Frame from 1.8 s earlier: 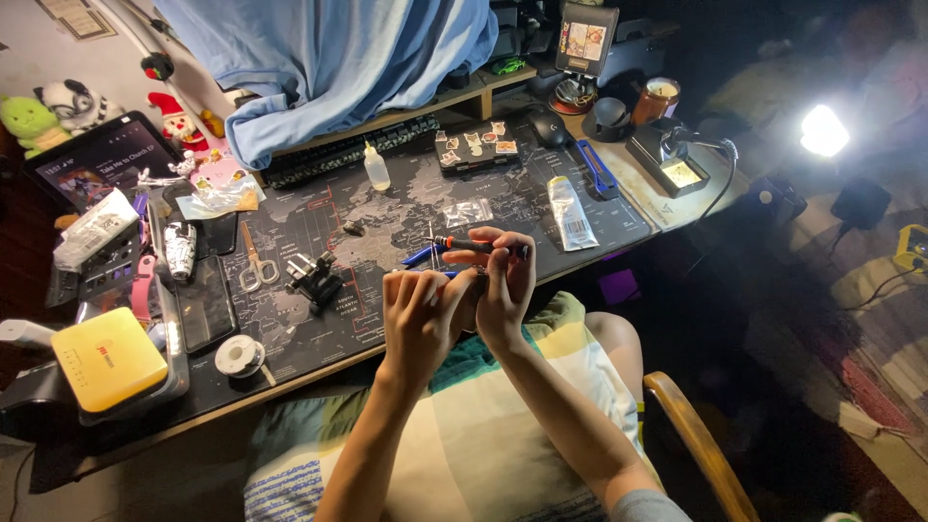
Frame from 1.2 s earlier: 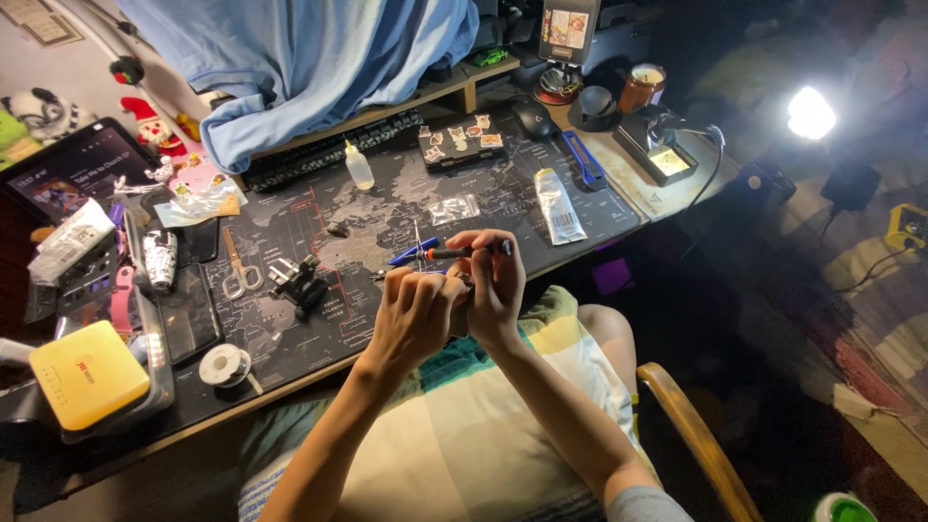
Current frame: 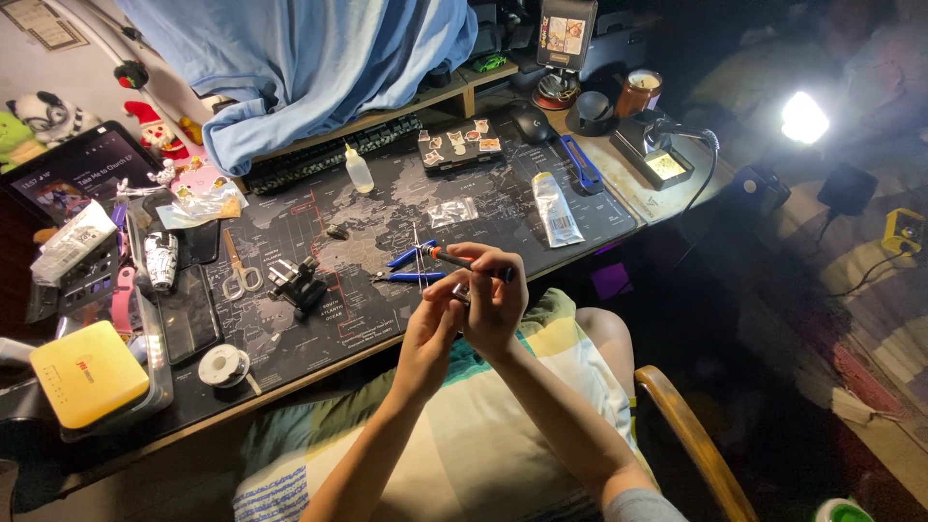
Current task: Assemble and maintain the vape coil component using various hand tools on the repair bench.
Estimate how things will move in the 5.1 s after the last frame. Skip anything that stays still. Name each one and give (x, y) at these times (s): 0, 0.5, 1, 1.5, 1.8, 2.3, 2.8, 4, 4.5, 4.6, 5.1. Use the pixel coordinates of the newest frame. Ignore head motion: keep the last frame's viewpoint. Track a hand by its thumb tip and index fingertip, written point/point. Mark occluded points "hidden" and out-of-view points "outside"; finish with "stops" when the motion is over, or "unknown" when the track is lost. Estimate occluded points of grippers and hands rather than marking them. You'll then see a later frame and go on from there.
black and orange screwdriver: (464, 262) (464, 265) (487, 255) (499, 293) (491, 308) (482, 309) (484, 311) (437, 338) stops
slim dark metal vape device: (460, 297) (454, 293) (422, 293) (437, 318) (441, 325) (438, 327) (433, 327) (363, 348) (359, 348) stops
left hand: (457, 301)/(471, 279) (456, 297)/(460, 282) (422, 291)/(418, 270) (440, 320)/(435, 299) (443, 330)/(441, 316) (443, 331)/(441, 318) (437, 331)/(432, 317) (383, 338)/(364, 322) (377, 337)/(359, 323) stops
right hand: (480, 267)/(478, 273) (473, 271)/(476, 278) (521, 260)/(519, 253) (527, 306)/(562, 271) (513, 331)/(543, 293) (505, 334)/(531, 293) (501, 334)/(526, 300) (442, 343)/(448, 330) (437, 347)/(441, 335) (435, 346)/(436, 331) (431, 352)/(435, 329)

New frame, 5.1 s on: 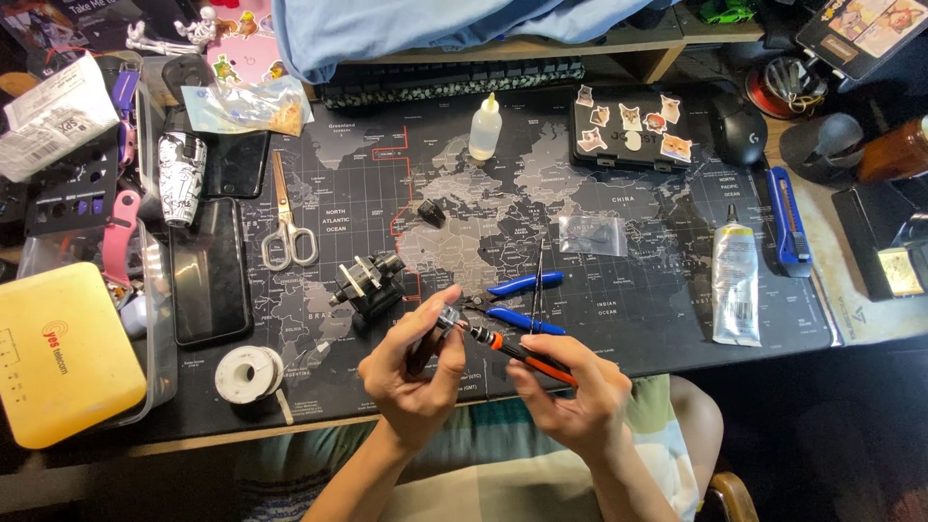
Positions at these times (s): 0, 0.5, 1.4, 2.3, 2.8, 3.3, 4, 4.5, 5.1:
slim dark metal vape device: (432, 339) (430, 338) (429, 334) (428, 355) stops
left hand: (455, 330)/(442, 310) (452, 326)/(440, 306) (452, 324)/(442, 303) (449, 342)/(438, 329) stops

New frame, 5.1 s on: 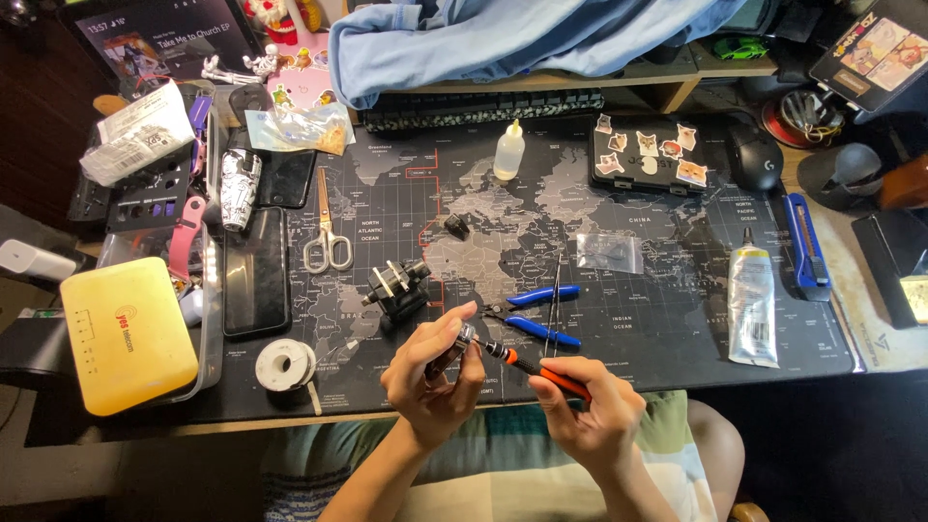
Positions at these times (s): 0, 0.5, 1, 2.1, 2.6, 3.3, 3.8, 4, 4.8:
black and orange screwdriver: (538, 371) (535, 365) (534, 359) (535, 366) (534, 375) (533, 370) (665, 273) (667, 274) (678, 261)
slim dark metal vape device: (448, 352) (447, 349) (451, 349) (451, 355) (453, 356) (455, 355) (517, 334) (545, 337) (551, 354)
left hand: (469, 342)/(458, 330) (468, 338)/(458, 323) (470, 335)/(465, 321) (467, 342)/(455, 337) (468, 347)/(459, 337) (476, 351)/(463, 331) (525, 351)/(535, 320) (546, 351)/(557, 316) (570, 358)/(581, 331)
right hand: (537, 384)/(548, 365) (530, 376)/(548, 363) (543, 371)/(543, 362) (539, 364)/(531, 379) (529, 385)/(526, 363) (538, 372)/(509, 378) (671, 288)/(664, 258) (655, 287)/(666, 256) (561, 353)/(568, 326)

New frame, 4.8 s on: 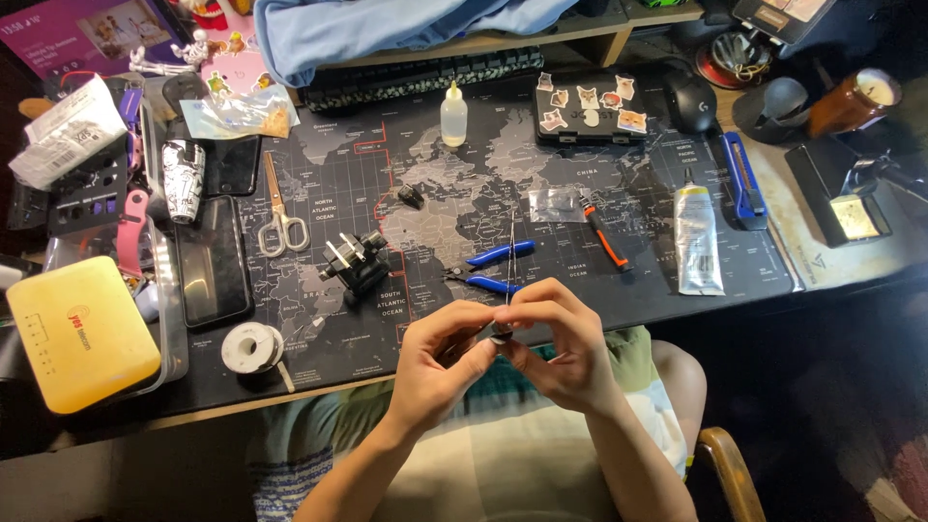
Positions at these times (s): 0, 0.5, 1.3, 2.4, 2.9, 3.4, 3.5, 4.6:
left hand: (501, 343)/(510, 314) (497, 350)/(506, 326) (498, 358)/(501, 334) (490, 348)/(517, 308) (498, 359)/(515, 318) (496, 360)/(514, 320) (498, 360)/(515, 319) (486, 335)/(497, 310)
right hand: (492, 339)/(494, 312) (504, 341)/(503, 323) (505, 351)/(502, 334) (517, 333)/(515, 315) (525, 340)/(527, 328) (517, 349)/(527, 326) (519, 349)/(528, 328) (496, 344)/(497, 315)

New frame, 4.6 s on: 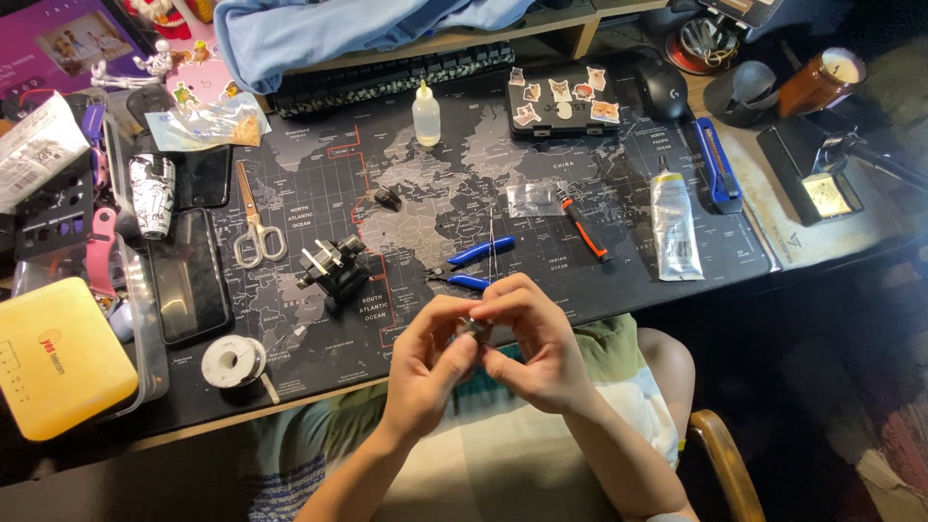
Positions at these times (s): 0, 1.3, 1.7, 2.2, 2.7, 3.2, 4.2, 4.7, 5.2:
slim dark metal vape device: (473, 334) (465, 343) (461, 349) (460, 349) (459, 346) (461, 347) (459, 346) stops
left hand: (469, 338)/(479, 312) (458, 346)/(462, 332) (455, 349)/(457, 341) (453, 352)/(455, 343) (452, 348)/(461, 339) (454, 353)/(457, 342) (455, 352)/(455, 341) (450, 341)/(445, 342) (448, 339)/(457, 321)
right hand: (480, 346)/(478, 317) (475, 354)/(473, 334) (471, 360)/(471, 341) (469, 363)/(470, 343) (474, 358)/(472, 339) (474, 360)/(472, 340) (470, 355)/(471, 338) (459, 356)/(460, 336) (469, 364)/(468, 313)

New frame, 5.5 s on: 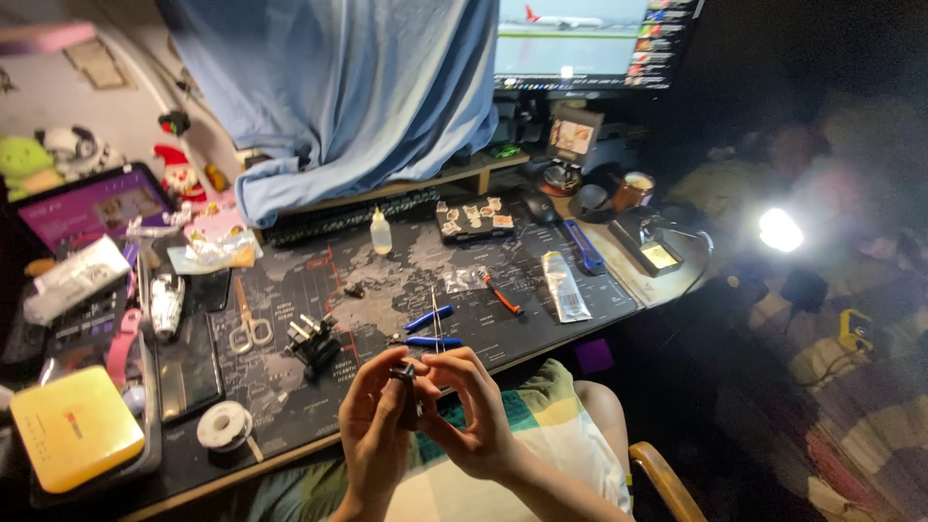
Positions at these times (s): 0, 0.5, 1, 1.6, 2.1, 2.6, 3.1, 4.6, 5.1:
slim dark metal vape device: (407, 393) (477, 334) (473, 326) (467, 343) (444, 350) (440, 358) (440, 360) (437, 369) (436, 369)
left hand: (395, 383)/(405, 352) (460, 333)/(474, 279) (463, 309)/(459, 281) (463, 328)/(468, 294) (429, 337)/(451, 325) (428, 345)/(448, 339) (432, 347)/(447, 341) (434, 360)/(448, 346) (434, 360)/(448, 350)
right hand: (415, 411)/(424, 362) (544, 365)/(538, 303) (476, 340)/(507, 299) (488, 326)/(456, 333) (466, 346)/(435, 345) (455, 354)/(430, 357) (459, 361)/(434, 360) (460, 375)/(443, 377) (459, 377)/(443, 375)

